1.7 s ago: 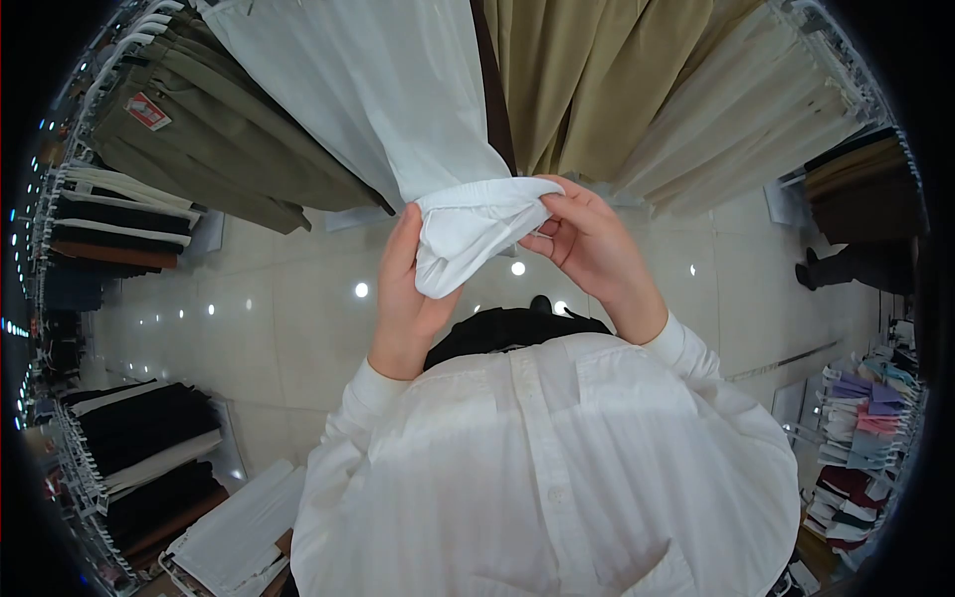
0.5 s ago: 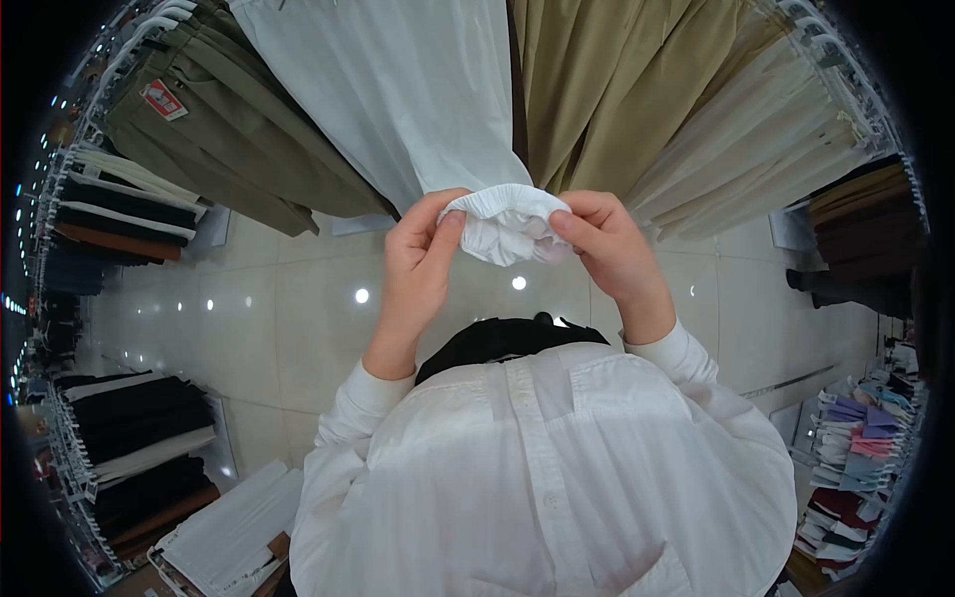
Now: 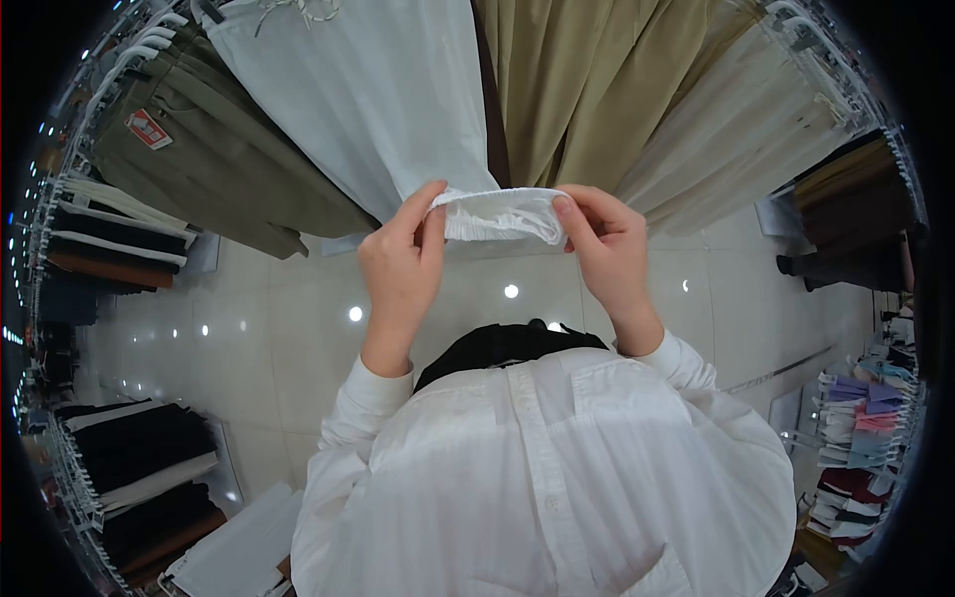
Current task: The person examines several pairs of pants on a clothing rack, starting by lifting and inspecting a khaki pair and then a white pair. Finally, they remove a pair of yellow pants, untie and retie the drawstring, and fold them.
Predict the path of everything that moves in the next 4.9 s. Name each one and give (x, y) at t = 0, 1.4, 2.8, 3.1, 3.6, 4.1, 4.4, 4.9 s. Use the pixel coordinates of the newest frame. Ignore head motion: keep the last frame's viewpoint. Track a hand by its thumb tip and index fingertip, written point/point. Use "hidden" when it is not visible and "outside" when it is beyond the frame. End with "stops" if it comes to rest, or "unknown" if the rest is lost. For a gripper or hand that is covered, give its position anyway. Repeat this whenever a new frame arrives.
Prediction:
white drawstring pants: (388, 104) (436, 139) (369, 113) (356, 55) stops
khaki drawstring pants: (582, 82) (582, 82) outside outside outside outside outside (646, 5)
yellow drawstring pants: hidden hidden outside outside outside hidden outside (793, 78)
left hand: (434, 213)/(439, 192) (537, 295)/(552, 258) (528, 145)/(527, 128) (549, 4)/outside outside outside stops
right hand: (559, 203)/(552, 193) (664, 122)/(632, 111) unknown

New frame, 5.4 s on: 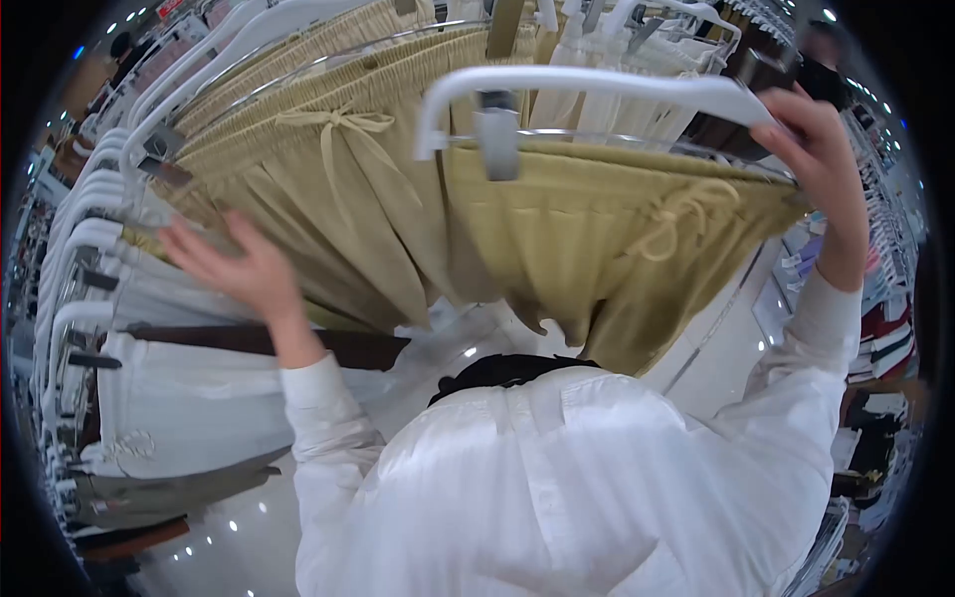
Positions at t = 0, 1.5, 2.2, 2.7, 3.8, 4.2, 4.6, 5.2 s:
yellow drawstring pants: (612, 254) (445, 443) (737, 412) (645, 332) (547, 306) (641, 314) (606, 361) (353, 292)
white clip hanger: (657, 87) (485, 64) (875, 116) (812, 51) outside hidden hidden (208, 81)
left hand: (236, 203)/(169, 222) (306, 491)/(321, 454) (600, 444)/(629, 400) (468, 260)/(361, 263) (387, 401)/(383, 386) (417, 392)/(426, 374) (419, 404)/(426, 385) (411, 400)/(420, 382)
right hand: (753, 129)/(749, 109) (537, 60)/(543, 57) (812, 66)/(791, 36) (828, 207)/(812, 173) outside outside unknown

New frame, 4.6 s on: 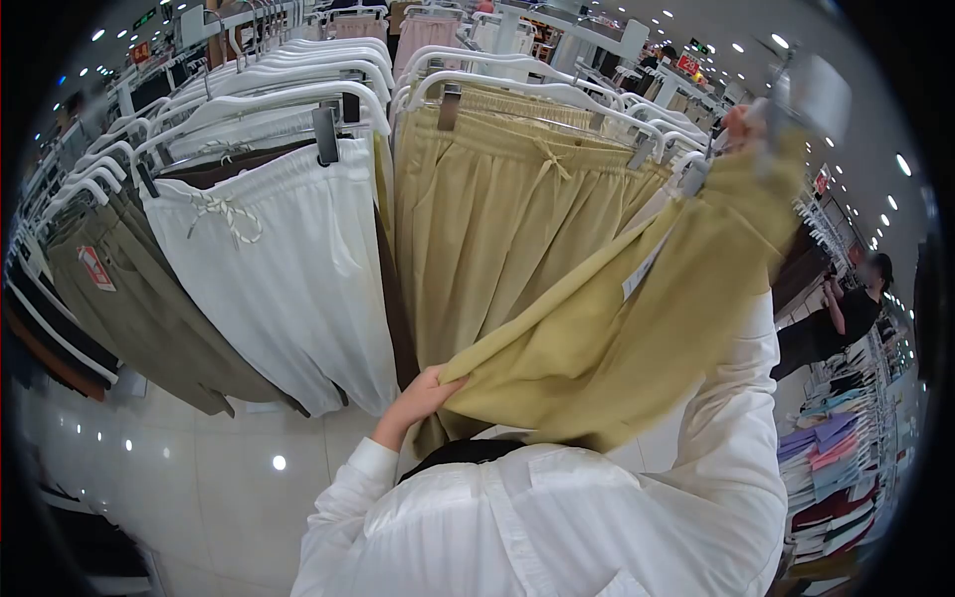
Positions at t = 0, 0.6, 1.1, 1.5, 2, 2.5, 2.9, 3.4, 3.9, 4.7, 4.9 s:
yellow drawstring pants: (649, 328) (493, 261) (495, 243) (478, 267) (475, 278) (514, 259) (535, 260) (517, 257) (558, 256) (563, 254) (572, 252)
white clip hanger: (768, 112) (545, 99) (555, 109) hidden hidden hidden (564, 120) stops
left hand: (467, 378)/(474, 373) (442, 389)/(452, 384) (446, 324)/(449, 319) (406, 325)/(405, 326) (387, 355)/(384, 351) (435, 289)/(420, 278) (552, 234)/(550, 225) (441, 341)/(434, 331) (551, 205)/(544, 190) (539, 188)/(561, 186) (560, 199)/(576, 174)
right hand: (732, 109)/(737, 112) (606, 125)/(618, 119) (624, 156)/(637, 131) (591, 246)/(604, 232) (561, 291)/(560, 282) (613, 247)/(623, 225) (566, 227)/(560, 228) (621, 258)/(610, 253) (594, 204)/(587, 191) (600, 214)/(600, 205) (616, 183)/(623, 173)

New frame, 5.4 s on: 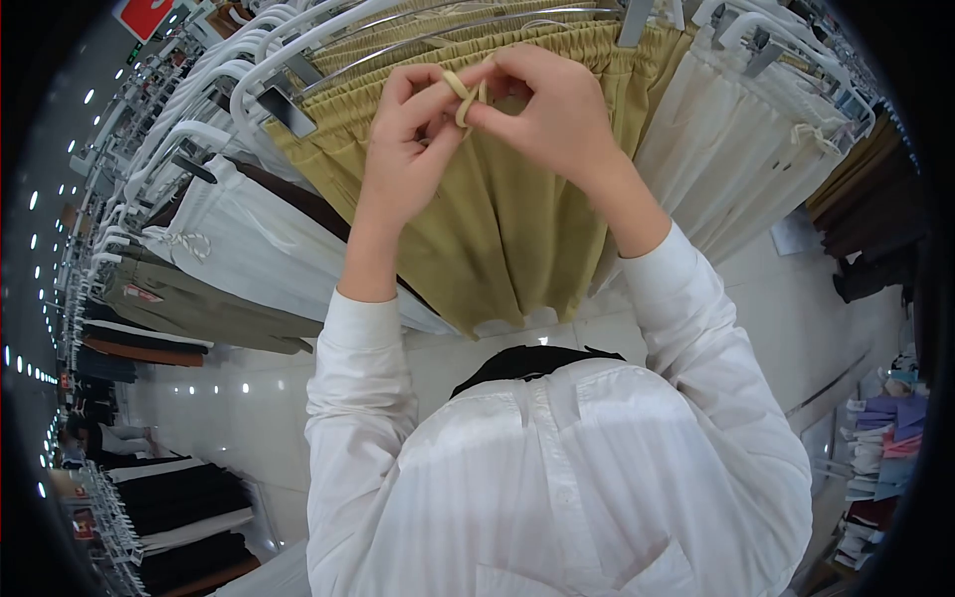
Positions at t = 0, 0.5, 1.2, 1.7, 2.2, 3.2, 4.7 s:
yellow drawstring pants: (485, 194) (490, 192) (487, 183) (492, 161) (477, 179) (447, 200) (441, 265)
white clip hanger: (366, 12) (366, 12) (366, 12) (366, 12) (366, 12) (366, 12) outside
left hand: (466, 120)/(481, 71) (448, 93)/(439, 87) (370, 100)/(379, 100) (350, 95)/(336, 76) (362, 82)/(346, 79) (313, 131)/(308, 114) (338, 292)/(343, 267)
right hand: (469, 108)/(485, 92) (510, 83)/(515, 82) (548, 70)/(549, 80) (570, 82)/(584, 64) (573, 61)/(576, 36) (418, 37)/outside (593, 18)/(597, 8)

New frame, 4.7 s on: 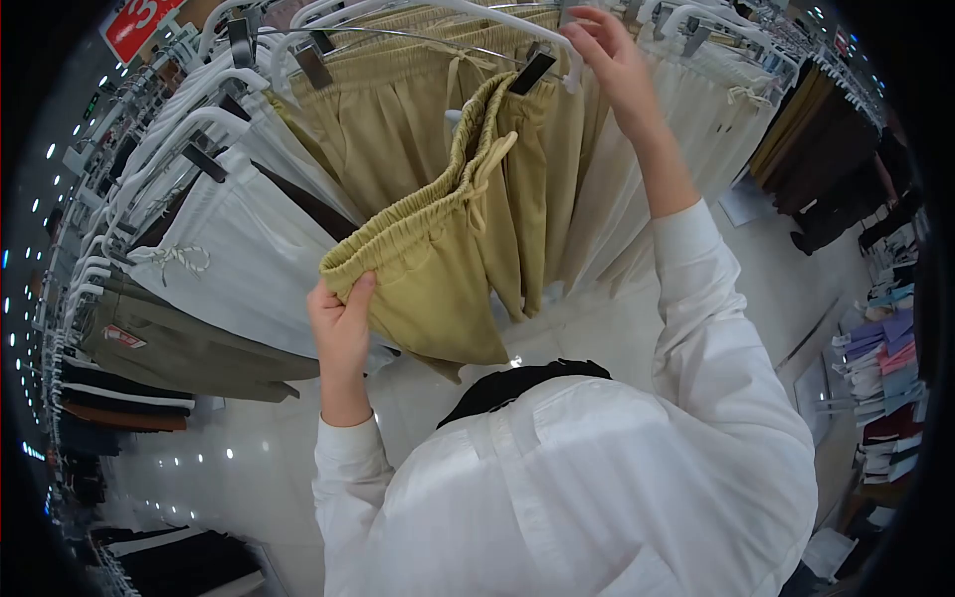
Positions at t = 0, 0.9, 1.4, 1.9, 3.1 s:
yellow drawstring pants: (455, 246) (362, 371) (454, 383) (412, 416) (508, 455)
left hand: (364, 275)/(365, 252) (314, 400)/(296, 366) (433, 462)/(381, 417) (505, 485)/(496, 440) (459, 523)/(486, 464)
right hand: (571, 22)/(570, 15) (607, 168)/(599, 128) (429, 350)/(403, 353) (273, 281)/(228, 340) (565, 384)/(531, 384)

